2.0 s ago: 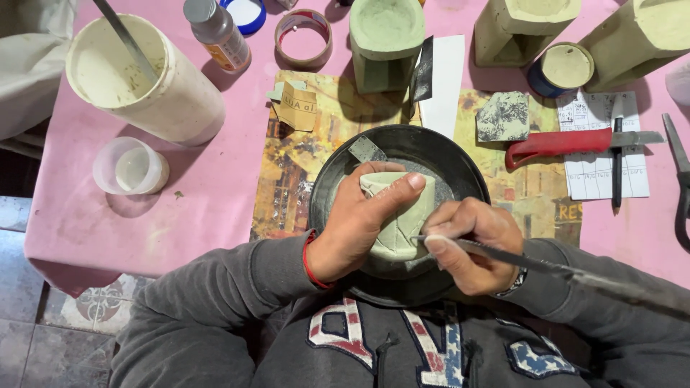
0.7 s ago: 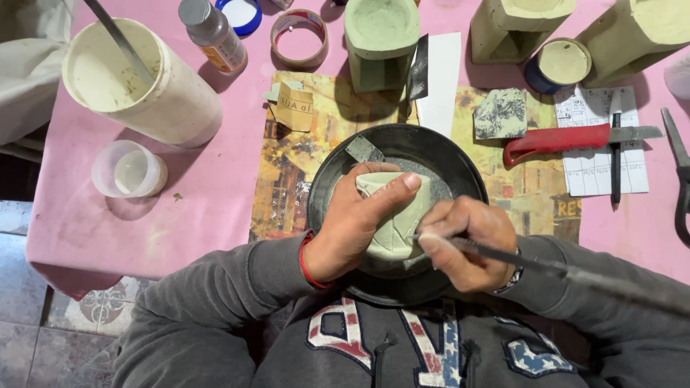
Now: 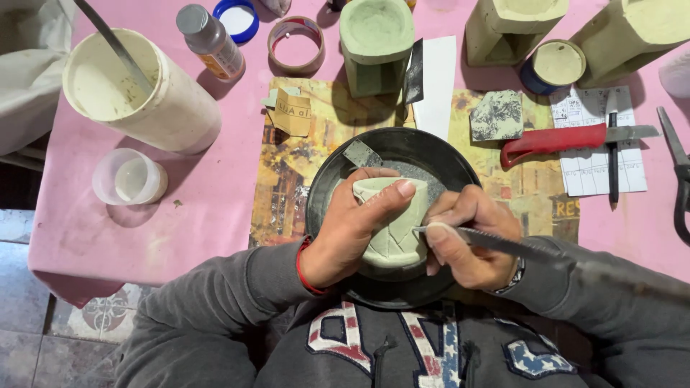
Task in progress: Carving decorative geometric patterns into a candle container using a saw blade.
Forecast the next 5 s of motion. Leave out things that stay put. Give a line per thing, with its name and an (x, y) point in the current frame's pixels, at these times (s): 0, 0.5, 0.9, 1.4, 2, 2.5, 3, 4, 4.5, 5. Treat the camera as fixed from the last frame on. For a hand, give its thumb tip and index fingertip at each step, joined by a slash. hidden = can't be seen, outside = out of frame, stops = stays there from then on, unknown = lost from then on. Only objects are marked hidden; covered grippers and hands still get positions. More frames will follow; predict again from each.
serrated knife with wooden handle: (571, 267) (566, 272) (567, 274) (555, 281) (566, 275) (558, 292) (575, 262) (579, 270) (587, 264) (579, 274)
left hand: (401, 187)/(400, 177) (403, 191)/(403, 180) (403, 193)/(403, 183) (404, 189)/(400, 180) (402, 190)/(401, 181) (406, 191)/(400, 181) (403, 191)/(401, 185) (405, 200)/(416, 199) stops
right hand: (439, 231)/(447, 225) (424, 243)/(439, 239) (433, 233)/(443, 228) (419, 251)/(432, 246) (432, 232)/(441, 226) (418, 249)/(436, 241) (434, 228)/(445, 222) (436, 232)/(452, 225) (450, 218)/(460, 208) (440, 222)/(455, 218)

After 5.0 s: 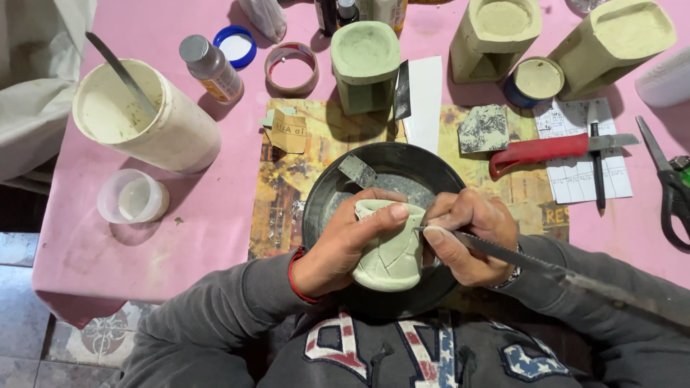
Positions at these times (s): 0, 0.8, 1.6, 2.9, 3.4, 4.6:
serrated knife with wooden handle: (563, 278) (561, 279) (555, 287) (525, 300) (526, 307) (553, 273)
left hand: (397, 209)/(407, 207) (397, 208)/(406, 205) (396, 207)/(404, 206) (389, 201)/(398, 200) (390, 203)/(399, 202) (391, 200)/(420, 224)
right hand: (430, 232)/(444, 227) (439, 224)/(451, 217) (430, 229)/(446, 223) (426, 241)/(440, 230) (418, 244)/(438, 238) (447, 211)/(458, 198)

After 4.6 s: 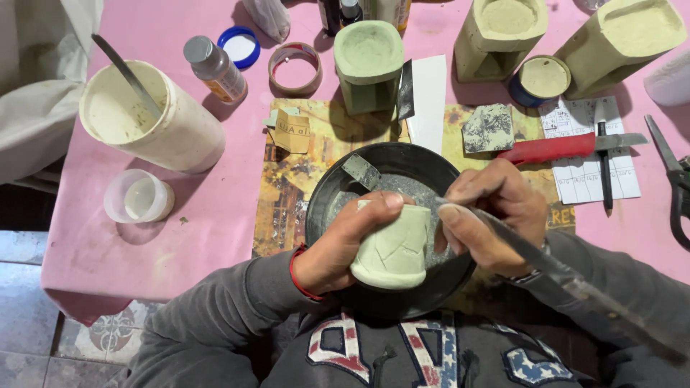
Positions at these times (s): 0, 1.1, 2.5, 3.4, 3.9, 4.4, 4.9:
serrated knife with wooden handle: (561, 275) (579, 185) (581, 188) (566, 225) (570, 193) (562, 201) (563, 201)
left hand: (395, 199)/(424, 223) (398, 208)/(405, 201) (397, 204)/(403, 198) (396, 203)/(400, 197) (394, 202)/(398, 197) (390, 194)/(393, 191) (389, 196)/(393, 193)
right hand: (452, 211)/(464, 197) (461, 209)/(445, 208) (457, 199)/(442, 204) (446, 212)/(437, 215) (448, 199)/(435, 209) (441, 202)/(431, 212) (441, 203)/(431, 215)

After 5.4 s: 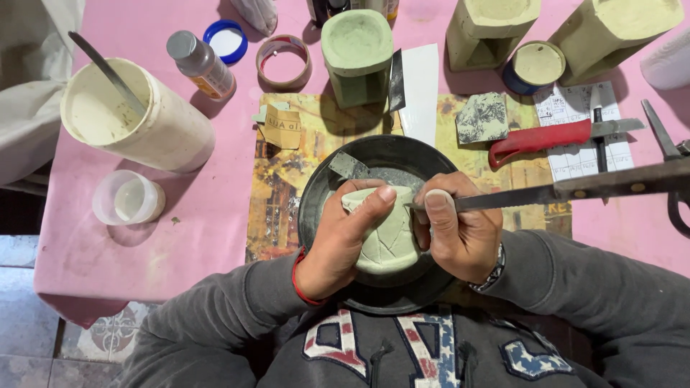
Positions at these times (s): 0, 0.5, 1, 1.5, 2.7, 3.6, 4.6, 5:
pale green carved candle container: (384, 230) (384, 229) (385, 230) (385, 233) (361, 178) (386, 216) (395, 198) (392, 200)
serrated knife with wooden handle: (557, 192) (557, 187) (540, 186) (544, 190) (571, 222) (587, 221) (598, 211) (564, 275)
left hand: (383, 192)/(388, 189) (381, 191)/(388, 189) (383, 191)/(391, 191) (383, 193)/(392, 193) (394, 195)/(342, 135) (382, 184)/(410, 186) (406, 244)/(384, 156) (402, 239)/(372, 156)
right hand: (434, 196)/(423, 202) (442, 206)/(429, 216) (429, 211)/(422, 221) (431, 217)/(422, 225) (460, 223)/(441, 219) (493, 192)/(440, 190) (452, 205)/(443, 198) (438, 224)/(446, 206)

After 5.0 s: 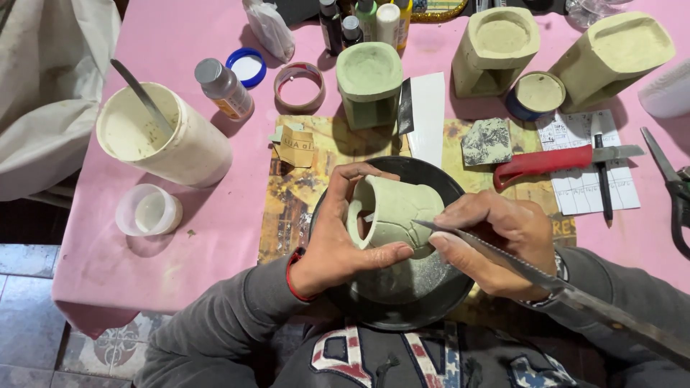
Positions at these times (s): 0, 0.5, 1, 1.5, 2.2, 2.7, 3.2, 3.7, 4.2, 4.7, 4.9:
serrated knife with wooden handle: (561, 290) (559, 298) (568, 295) (566, 298) (560, 302) (558, 304) (563, 300) (561, 295) (560, 295) (568, 293) (571, 295)
left hand: (406, 253)/(378, 175) (405, 261)/(380, 183) (408, 263)/(382, 187) stops
right hand: (440, 239)/(448, 223) (436, 263)/(450, 248) (440, 243)/(458, 233) (434, 257)/(454, 243) (439, 258)/(455, 237) (437, 251)/(456, 235) (437, 261)/(456, 242) (434, 249)/(455, 239) (431, 262)/(450, 248) (437, 260)/(455, 248) (435, 254)/(455, 242)

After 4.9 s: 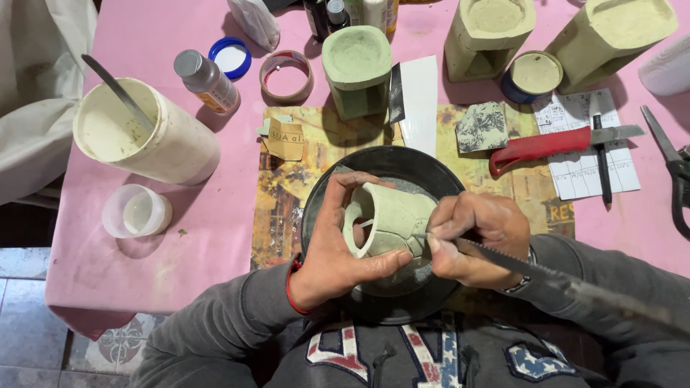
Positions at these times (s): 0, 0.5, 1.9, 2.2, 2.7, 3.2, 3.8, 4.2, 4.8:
pale green carved candle container: (391, 221) (391, 221) (390, 223) (391, 223) (390, 225) (390, 224) (406, 224) (384, 191) (425, 213)
serrated knife with wooden handle: (569, 286) (561, 283) (569, 285) (574, 278) (565, 285) (567, 289) (602, 228) (546, 304) (577, 249)
left hand: (405, 258)/(375, 184) (405, 259)/(376, 185) (404, 260)/(377, 185) (404, 260)/(377, 185) (404, 264)/(375, 187) (404, 263)/(370, 184) (403, 272)/(374, 187) (381, 239)/(377, 173) (426, 246)/(401, 184)
right hand: (430, 248)/(450, 235) (428, 258)/(443, 241) (429, 246)/(450, 237) (434, 245)/(455, 238) (431, 258)/(452, 240) (434, 241)/(452, 225) (475, 218)/(486, 203) (458, 254)/(461, 236) (485, 168)/(493, 170)

